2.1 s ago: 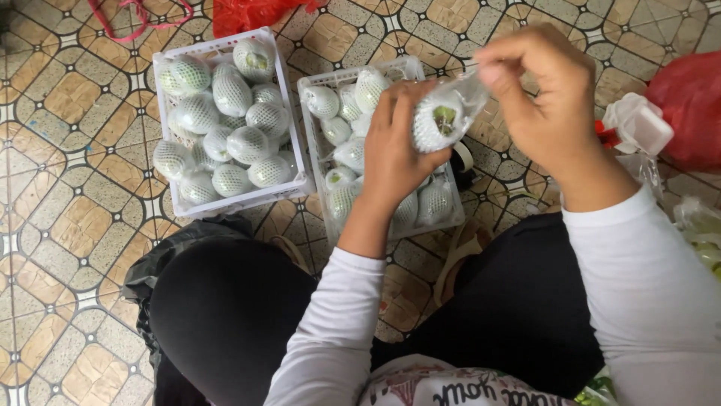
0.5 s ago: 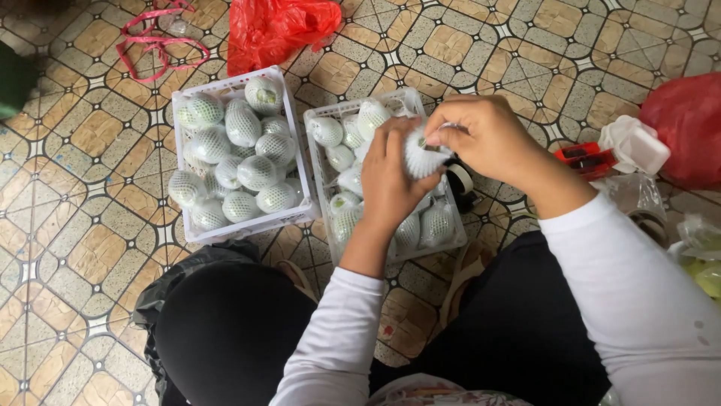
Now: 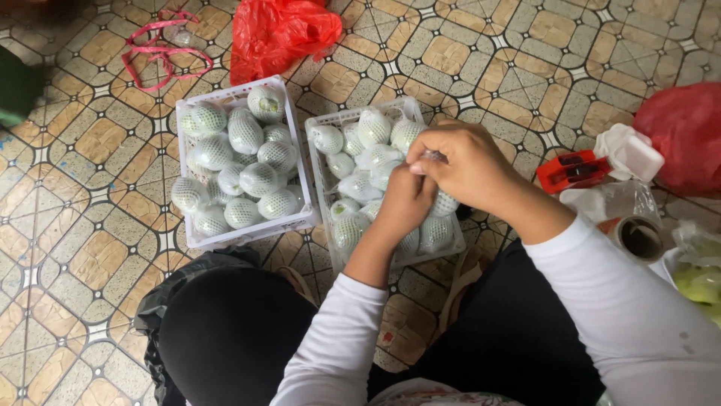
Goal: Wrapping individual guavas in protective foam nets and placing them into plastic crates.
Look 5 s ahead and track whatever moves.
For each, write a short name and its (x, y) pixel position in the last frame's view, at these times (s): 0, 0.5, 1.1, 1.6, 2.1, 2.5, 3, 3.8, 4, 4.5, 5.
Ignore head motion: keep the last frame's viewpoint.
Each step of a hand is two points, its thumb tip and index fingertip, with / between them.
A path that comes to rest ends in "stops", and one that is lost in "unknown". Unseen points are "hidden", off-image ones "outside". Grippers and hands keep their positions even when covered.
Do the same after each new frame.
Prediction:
guava in white foam net and clear plastic: (435, 189) (432, 173) (440, 147) (449, 140) (460, 136) (451, 159) (416, 152) (422, 152) (412, 147) (393, 141) (392, 143)
left hand: (437, 170)/(441, 169) (398, 153)/(400, 161) (395, 158)/(405, 170) (411, 159)/(419, 178) (428, 169)/(440, 167) (466, 195)/(418, 138) (440, 166)/(403, 135) (425, 159)/(419, 141) (410, 149)/(402, 137) (387, 135)/(385, 138) (386, 138)/(383, 143)
right hand: (412, 166)/(410, 158) (428, 192)/(409, 150) (452, 128)/(436, 122) (481, 108)/(434, 119) (465, 115)/(442, 118) (455, 127)/(436, 139) (419, 182)/(424, 129) (445, 167)/(433, 159) (487, 133)/(490, 152) (471, 201)/(475, 209) (475, 198)/(479, 210)

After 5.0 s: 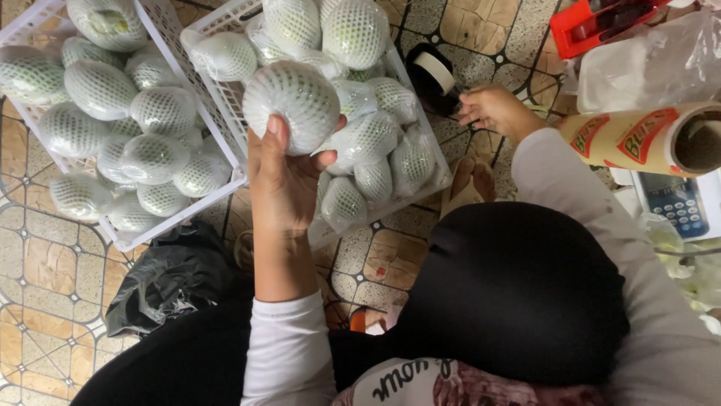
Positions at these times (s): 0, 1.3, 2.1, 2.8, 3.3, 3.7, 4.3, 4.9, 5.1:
guava in white foam net and clear plastic: (291, 107) (232, 157) (107, 298) (122, 349) (232, 274) (248, 265) (255, 267) (228, 278) (244, 264)
left hand: (268, 117)/(280, 100) (222, 201)/(192, 118) (111, 370)/(34, 277) (226, 371)/(31, 340) (318, 309)/(136, 247) (328, 267)/(199, 215) (326, 261)/(215, 221) (305, 254)/(186, 211) (311, 253)/(204, 206)
right hand: (457, 96)/(464, 110) (358, 102)/(363, 77) (182, 292)/(155, 256) (227, 217)/(216, 174) (316, 267)/(216, 229) (315, 282)/(264, 279) (276, 248)/(240, 273) (252, 303)/(225, 308) (260, 274)/(236, 284)

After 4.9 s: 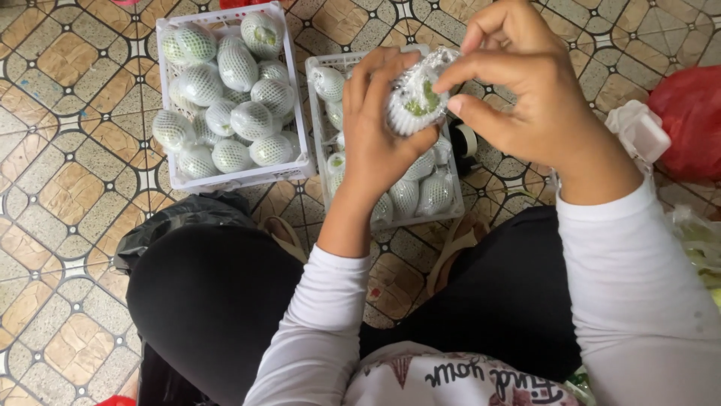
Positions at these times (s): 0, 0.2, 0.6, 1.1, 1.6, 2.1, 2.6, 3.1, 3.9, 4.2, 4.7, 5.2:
guava in white foam net and clear plastic: (417, 99) (418, 104) (423, 100) (441, 119) (422, 118) (419, 130) (407, 111) (418, 85) (389, 107) (386, 113) (389, 114) (461, 103)
left hand: (440, 123)/(416, 57) (442, 125)/(420, 62) (437, 123)/(413, 61) (467, 146)/(441, 85) (418, 107)/(424, 115) (384, 94)/(379, 121) (366, 99)/(389, 112) (361, 93)/(380, 136) (342, 82)/(385, 69) (353, 86)/(390, 75) (366, 89)/(397, 83) (404, 113)/(408, 144)
right hand: (449, 92)/(441, 85) (435, 102)/(429, 95) (533, 48)/(520, 34) (441, 98)/(433, 95) (414, 129)/(399, 100) (419, 174)/(398, 101) (411, 157)/(409, 62) (420, 136)/(431, 30) (469, 83)/(425, 62) (430, 113)/(426, 72) (439, 88)/(432, 78) (513, 24)/(426, 68)

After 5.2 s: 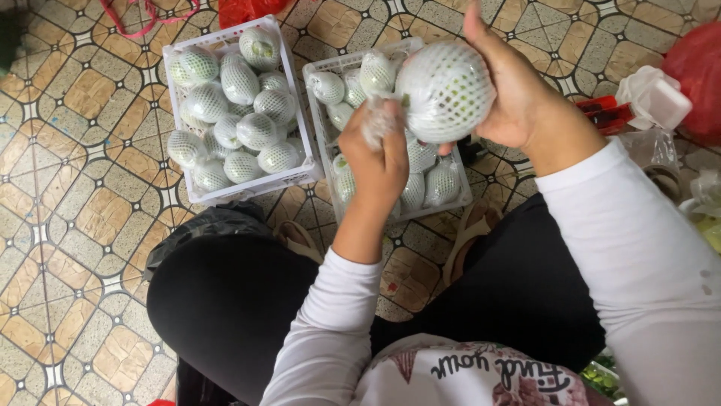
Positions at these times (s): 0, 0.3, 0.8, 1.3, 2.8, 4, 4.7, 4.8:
guava in white foam net and clear plastic: (444, 91) (429, 66) (449, 93) (404, 87) (406, 93) (400, 87) (384, 99) (390, 96)
left hand: (389, 108)/(398, 137) (382, 92)/(398, 139) (443, 130)/(410, 102) (424, 107)/(387, 75) (413, 101)/(396, 81) (395, 90)/(388, 82) (379, 97)/(375, 95) (385, 91)/(382, 94)
right hand: (481, 8)/(408, 61) (442, 99)/(424, 20) (459, 80)/(427, 54) (414, 78)/(412, 42) (422, 85)/(425, 92) (550, 74)/(554, 95) (476, 143)/(480, 153) (477, 144)/(480, 153)

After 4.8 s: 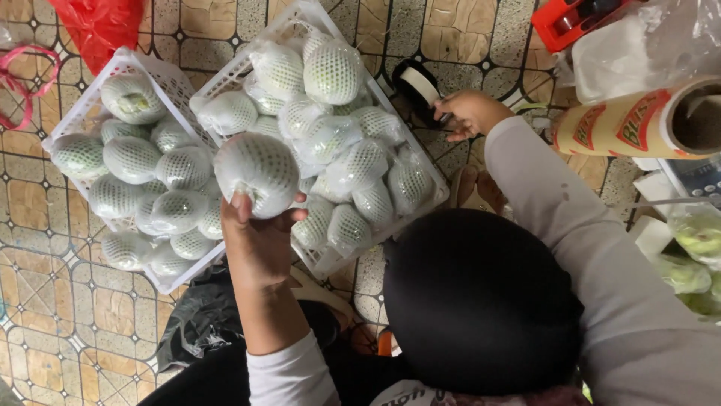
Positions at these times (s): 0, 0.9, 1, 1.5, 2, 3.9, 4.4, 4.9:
guava in white foam net and clear plastic: (257, 174) (255, 176) (256, 177) (257, 184) (154, 299) hidden (80, 249) (80, 249)
left hand: (237, 189)/(252, 166) (237, 191)/(253, 167) (239, 193)/(255, 166) (240, 195)/(253, 163) (210, 267)/(180, 200) (114, 195)/(108, 193) (296, 142)/(244, 115) (294, 171)/(269, 165)
right hand: (433, 101)/(443, 103) (452, 119)/(453, 124) (449, 120)/(451, 129) (468, 134)/(478, 144) (319, 222)/(281, 190) unknown

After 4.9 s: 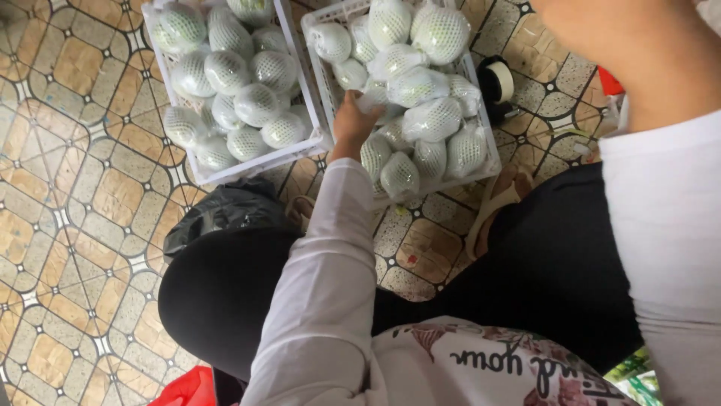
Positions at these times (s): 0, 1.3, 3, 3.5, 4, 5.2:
guava in white foam net and clear plastic: (377, 101) (469, 45) (468, 51) (445, 52) (445, 40) (465, 87)
left hand: (385, 108)/(361, 97) (505, 129)/outside (497, 84)/(449, 11) (477, 77)/(413, 9) (480, 85)/(419, 2) (423, 39)/(442, 63)
right hand: (626, 9)/(633, 16) (460, 119)/outside (542, 32)/(531, 6) (527, 11)/outside (542, 82)/outside (467, 136)/(443, 48)

